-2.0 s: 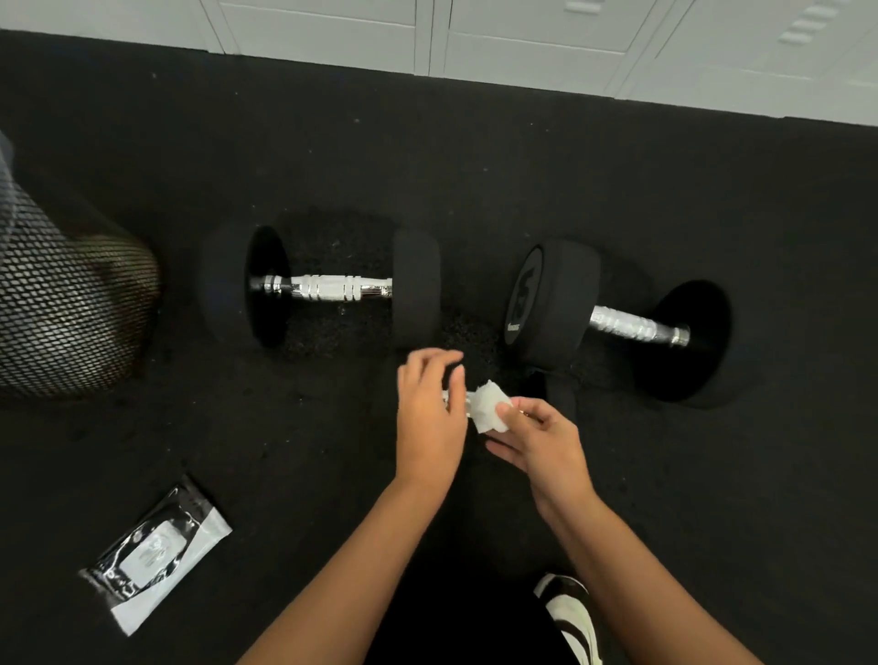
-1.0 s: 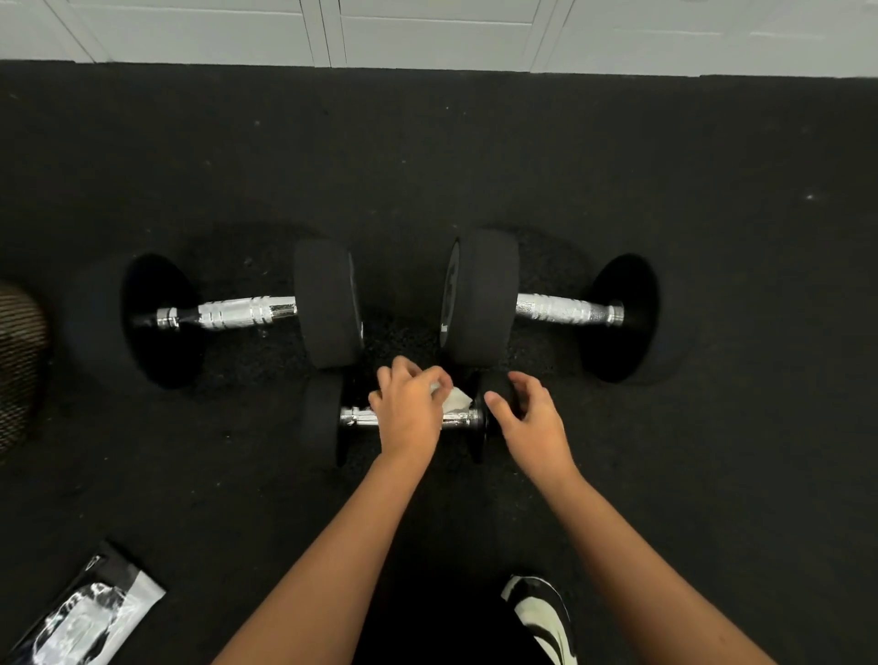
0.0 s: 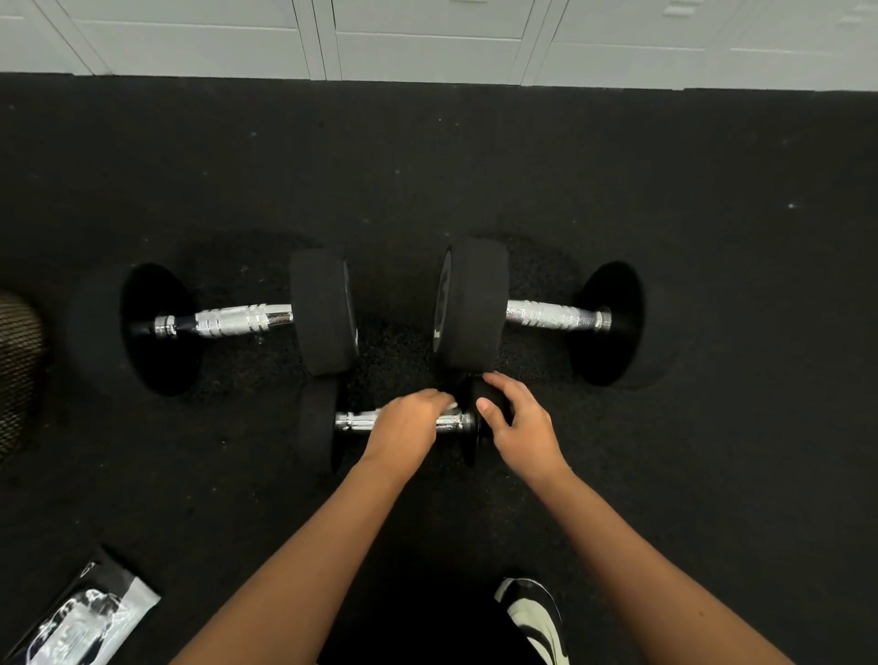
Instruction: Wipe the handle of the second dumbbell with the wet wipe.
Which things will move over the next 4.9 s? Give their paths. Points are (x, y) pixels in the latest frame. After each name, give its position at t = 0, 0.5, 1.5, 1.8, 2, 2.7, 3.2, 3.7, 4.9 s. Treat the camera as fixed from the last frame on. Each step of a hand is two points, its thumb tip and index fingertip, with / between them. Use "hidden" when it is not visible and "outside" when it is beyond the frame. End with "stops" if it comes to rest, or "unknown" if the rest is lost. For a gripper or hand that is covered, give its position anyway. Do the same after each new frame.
white wet wipe: (450, 407) (426, 404) (427, 404) (433, 408) (434, 407) (427, 406) (422, 405) (426, 404) (450, 439)
left hand: (435, 406)/(457, 389) (423, 461)/(454, 427) (419, 462)/(452, 429) (428, 468)/(460, 437) (436, 468)/(462, 437) (438, 408)/(463, 387) (414, 461)/(444, 429) (429, 454)/(456, 427) (440, 443)/(439, 434)

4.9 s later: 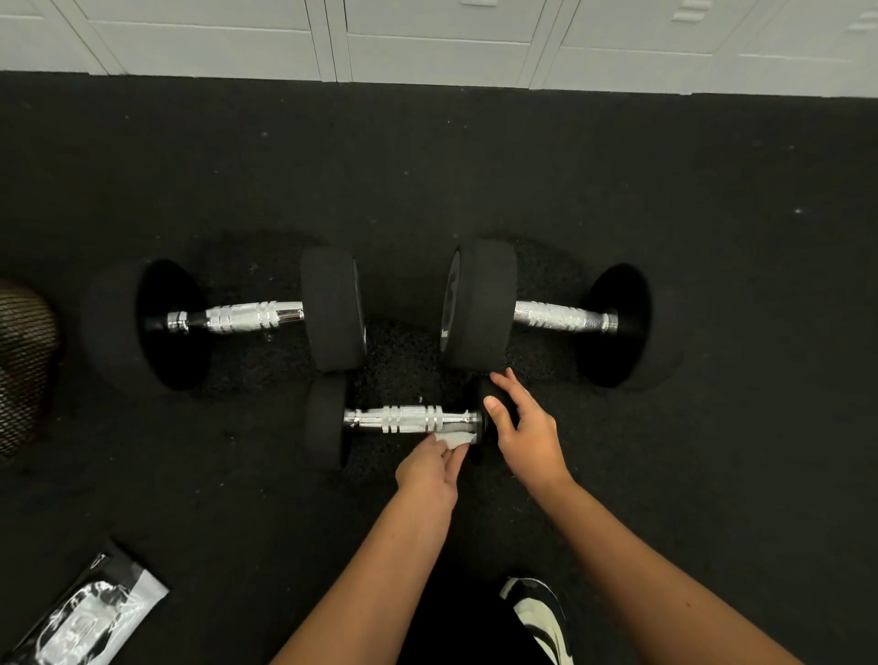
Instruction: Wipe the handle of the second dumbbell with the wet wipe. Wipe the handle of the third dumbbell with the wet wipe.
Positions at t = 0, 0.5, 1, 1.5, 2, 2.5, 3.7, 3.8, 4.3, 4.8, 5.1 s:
white wet wipe: (457, 437) (458, 435) (458, 433) (458, 437) (448, 417) (443, 414) (445, 402) (438, 405) (488, 361) (555, 303) (549, 271)
left hand: (447, 442)/(446, 433) (453, 443)/(454, 437) (428, 425)/(444, 449) (459, 438)/(458, 432) (448, 445)/(465, 431) (436, 443)/(458, 429) (426, 418)/(445, 399) (428, 397)/(446, 385) (437, 432)/(458, 414) (534, 271)/(538, 266) (511, 257)/(503, 237)
right hand: (487, 397)/(492, 370) (487, 397)/(492, 370) (488, 397)/(492, 370) (488, 397)/(494, 369) (488, 397)/(492, 370) (488, 396)/(492, 369) (489, 397)/(493, 369) (488, 397)/(493, 370) (495, 406)/(493, 383) (563, 289)/(561, 285) (563, 266)/(554, 257)

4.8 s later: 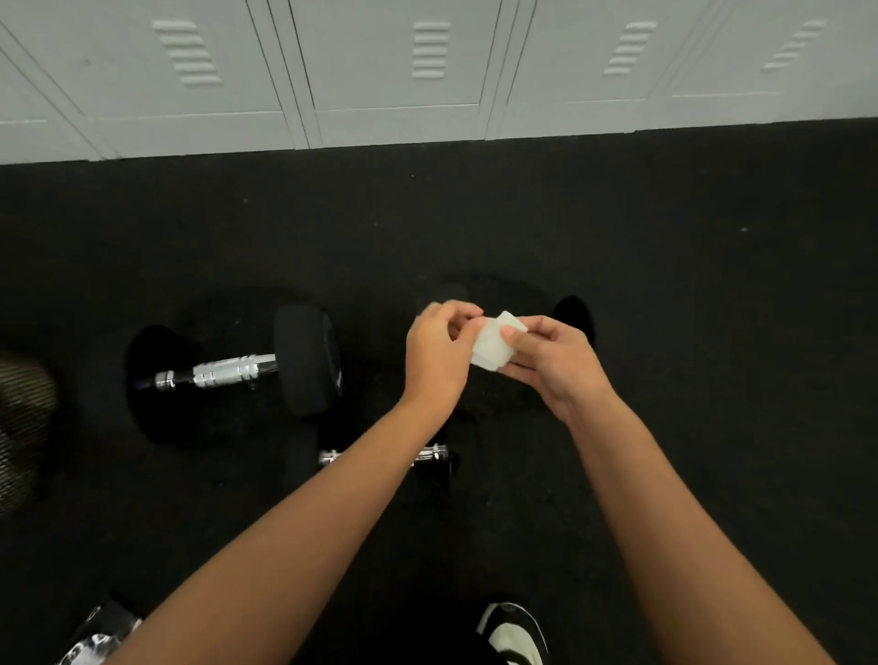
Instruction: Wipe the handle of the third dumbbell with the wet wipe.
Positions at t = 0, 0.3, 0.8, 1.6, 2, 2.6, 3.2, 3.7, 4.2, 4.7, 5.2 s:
white wet wipe: (497, 341) (500, 308) (476, 335) (477, 337) (477, 338) (481, 336) (484, 345) (476, 335) (480, 338) stops
left hand: (475, 315)/(479, 310) (462, 300)/(456, 282) (453, 298)/(447, 289) (454, 302)/(446, 290) (454, 303)/(448, 291) (454, 299)/(447, 283) (451, 300)/(446, 284) (454, 299)/(447, 285) stops
right hand: (503, 328)/(501, 325) (513, 303)/(505, 296) (490, 340)/(471, 324) (492, 352)/(473, 326) (501, 356)/(480, 338) (501, 345)/(481, 320) (507, 371)/(480, 347) (498, 343)/(481, 328) (483, 333)/(473, 331) (505, 361)/(480, 336) (488, 364)/(464, 342)

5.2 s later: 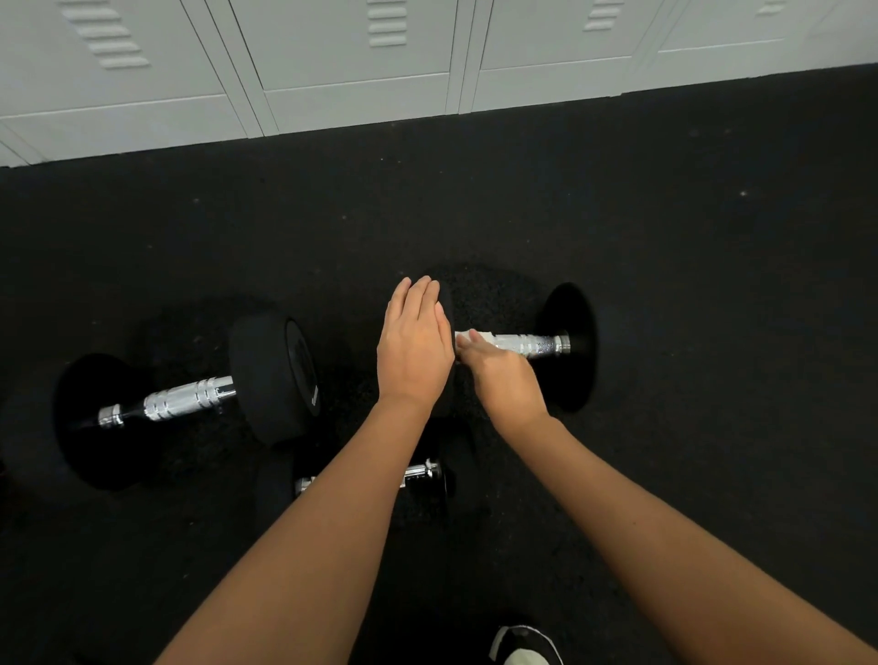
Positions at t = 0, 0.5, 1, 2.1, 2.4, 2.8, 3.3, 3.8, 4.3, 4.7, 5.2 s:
white wet wipe: (475, 339) (471, 360) (471, 350) (468, 364) (511, 308) (476, 339) (481, 340) (473, 346) (479, 338) (485, 343) (503, 353)
right hand: (479, 367)/(451, 344) (473, 367)/(476, 368) (454, 354)/(470, 354) (471, 370)/(464, 359) (528, 308)/(524, 311) (486, 365)/(469, 346) (492, 370)/(474, 358) (485, 370)/(464, 356) (499, 344)/(479, 329) (512, 364)/(482, 328) (532, 379)/(505, 349)

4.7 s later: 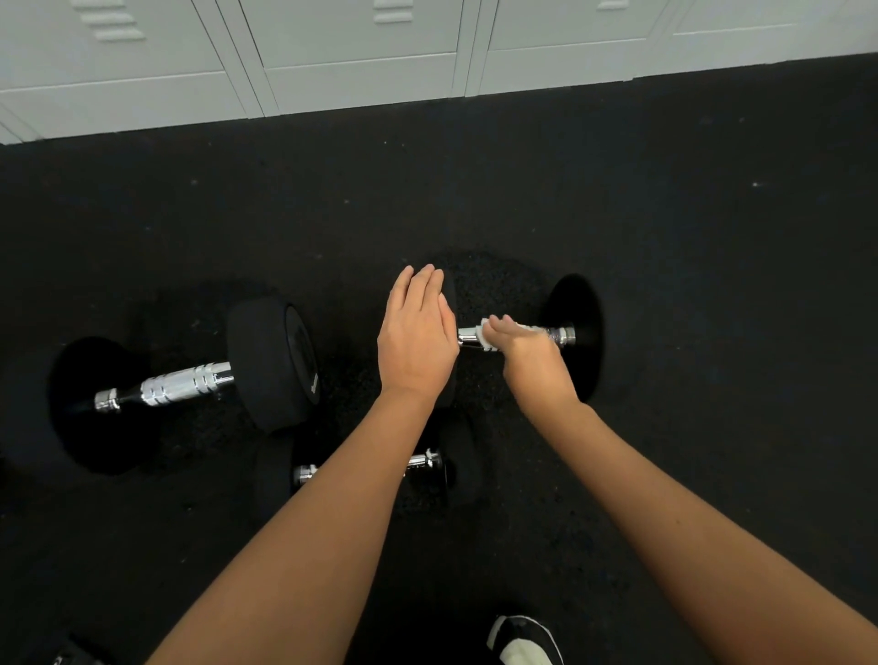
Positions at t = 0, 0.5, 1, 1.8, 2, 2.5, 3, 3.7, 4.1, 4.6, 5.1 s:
white wet wipe: (488, 332) (506, 342) (494, 339) (486, 343) (517, 384) (496, 352) (504, 354) (477, 354) (487, 354) (514, 305) (495, 339)
right hand: (515, 354)/(485, 317) (535, 370)/(509, 338) (529, 378)/(495, 340) (511, 370)/(487, 339) (528, 384)/(523, 372) (493, 355)/(502, 354) (502, 359)/(506, 352) (470, 362)/(466, 354) (488, 363)/(482, 357) (534, 312)/(527, 315) (511, 364)/(495, 349)

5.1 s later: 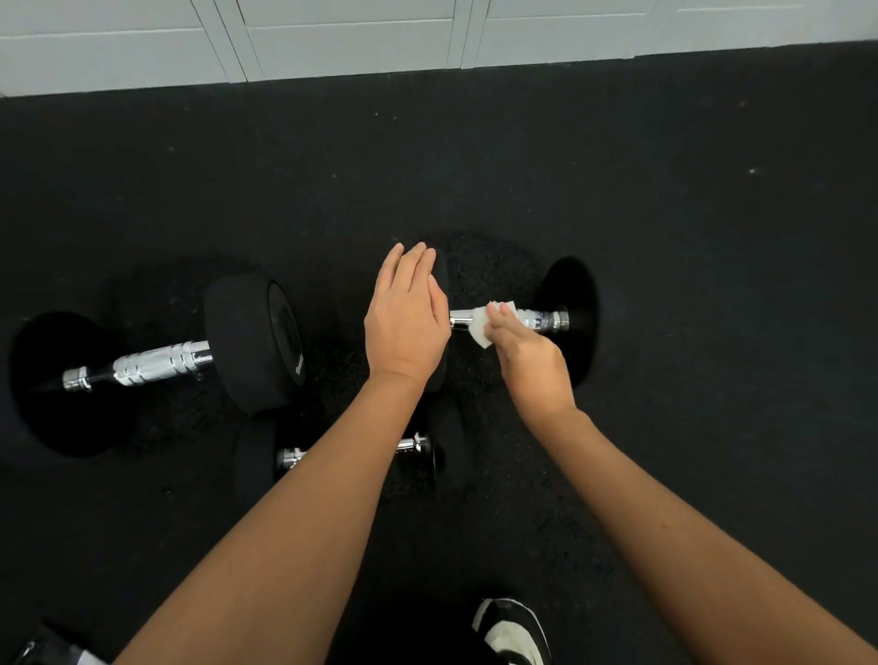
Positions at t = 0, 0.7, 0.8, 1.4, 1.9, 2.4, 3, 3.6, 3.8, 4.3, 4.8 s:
white wet wipe: (487, 322) (468, 312) (479, 319) (496, 320) (516, 344) (572, 278) (553, 310) (556, 317) (562, 310) (557, 326) (549, 309)
left hand: (424, 274)/(425, 254) (425, 273)/(424, 252) (425, 275)/(425, 254) (426, 274)/(427, 253) (463, 275)/(464, 249) (550, 282)/(556, 254) (537, 318)/(550, 293) (524, 320)/(557, 299) (540, 314)/(557, 295) (531, 331)/(568, 304) (528, 312)/(555, 281)
right hand: (503, 349)/(487, 333) (489, 337)/(471, 314) (496, 345)/(480, 320) (512, 350)/(493, 324) (528, 343)/(520, 336) (608, 270)/(613, 271) (603, 267)/(608, 249) (602, 273)/(612, 253) (601, 275)/(610, 255) (608, 273)/(602, 252) (603, 273)/(597, 250)

